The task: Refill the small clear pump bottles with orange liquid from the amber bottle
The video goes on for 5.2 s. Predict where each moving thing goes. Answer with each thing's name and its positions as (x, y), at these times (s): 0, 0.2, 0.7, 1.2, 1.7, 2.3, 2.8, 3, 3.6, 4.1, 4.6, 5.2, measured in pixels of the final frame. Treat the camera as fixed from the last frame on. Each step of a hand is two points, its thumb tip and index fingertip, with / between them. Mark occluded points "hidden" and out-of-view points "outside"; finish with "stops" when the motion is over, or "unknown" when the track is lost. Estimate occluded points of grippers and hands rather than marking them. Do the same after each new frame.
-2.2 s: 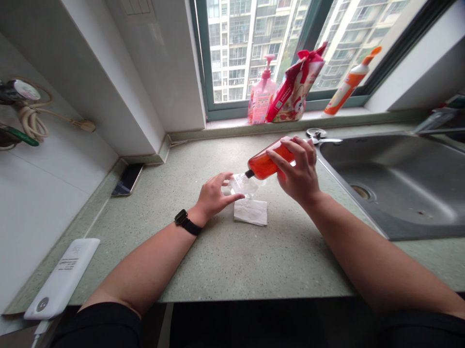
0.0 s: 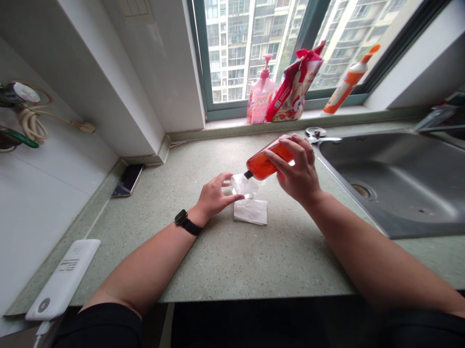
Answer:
amber bottle: (270, 159) (269, 159) (270, 158) (270, 157) (270, 157) (271, 157) (270, 158) (271, 157) (270, 159) (267, 162) (286, 146) (275, 156)
right hand: (280, 165)/(264, 151) (280, 164)/(264, 152) (281, 164)/(263, 151) (278, 164)/(263, 148) (279, 164)/(264, 150) (272, 164)/(265, 147) (274, 163)/(266, 147) (276, 163)/(264, 149) (280, 166)/(263, 149) (276, 168)/(269, 146) (273, 161)/(285, 141) (266, 167)/(277, 153)

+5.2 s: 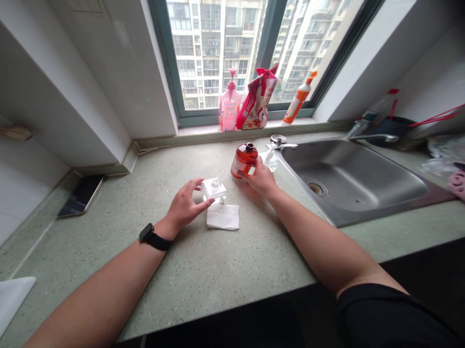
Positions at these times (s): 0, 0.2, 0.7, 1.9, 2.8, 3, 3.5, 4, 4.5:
folded white tissue: (223, 217) (223, 217) (223, 217) (223, 217) (223, 217) (223, 217) (226, 220) (233, 157) (213, 184)
right hand: (237, 173)/(246, 159) (237, 173)/(247, 160) (238, 174)/(247, 160) (272, 189)/(270, 185) (268, 181)/(269, 177) (257, 178)/(258, 179) (237, 209)/(236, 211) (240, 170)/(242, 163) (230, 190)/(219, 186)

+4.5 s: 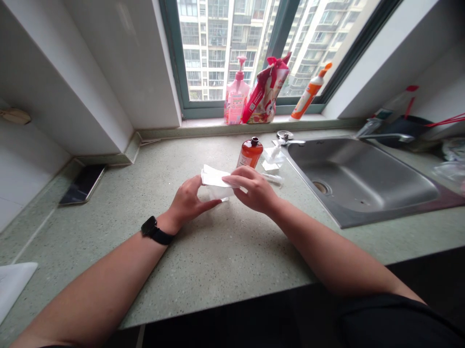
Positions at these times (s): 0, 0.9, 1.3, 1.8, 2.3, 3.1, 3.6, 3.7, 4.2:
folded white tissue: (217, 178) (219, 176) (221, 173) (224, 175) (237, 168) (233, 219) stops
white pump head with tube: (273, 179) (273, 179) (273, 179) (273, 179) (273, 179) (273, 180) (275, 175) (275, 173) (251, 167)
right hand: (234, 185)/(222, 181) (230, 185)/(222, 184) (230, 184)/(222, 182) (229, 184)/(222, 185) (249, 167)/(244, 173) (261, 177)/(262, 177) (274, 183)/(275, 180) (273, 181)/(275, 177) (251, 173)/(250, 164)

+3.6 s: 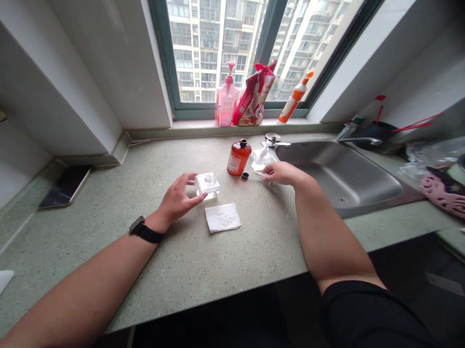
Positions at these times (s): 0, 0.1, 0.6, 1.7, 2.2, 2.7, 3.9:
small clear square bottle: (208, 186) (208, 185) (210, 187) (213, 191) stops
white pump head with tube: (263, 175) (263, 173) (239, 167) (231, 168) (217, 183) stops
left hand: (205, 195)/(198, 178) (205, 195)/(198, 179) (208, 198)/(202, 181) (211, 202)/(205, 182) (214, 206)/(208, 184) (213, 206)/(208, 185) (211, 203)/(207, 183)
right hand: (263, 183)/(264, 180) (262, 181)/(263, 177) (239, 173)/(238, 165) (230, 176)/(231, 162) (217, 189)/(213, 171) (217, 192)/(212, 173) (226, 183)/(219, 163)

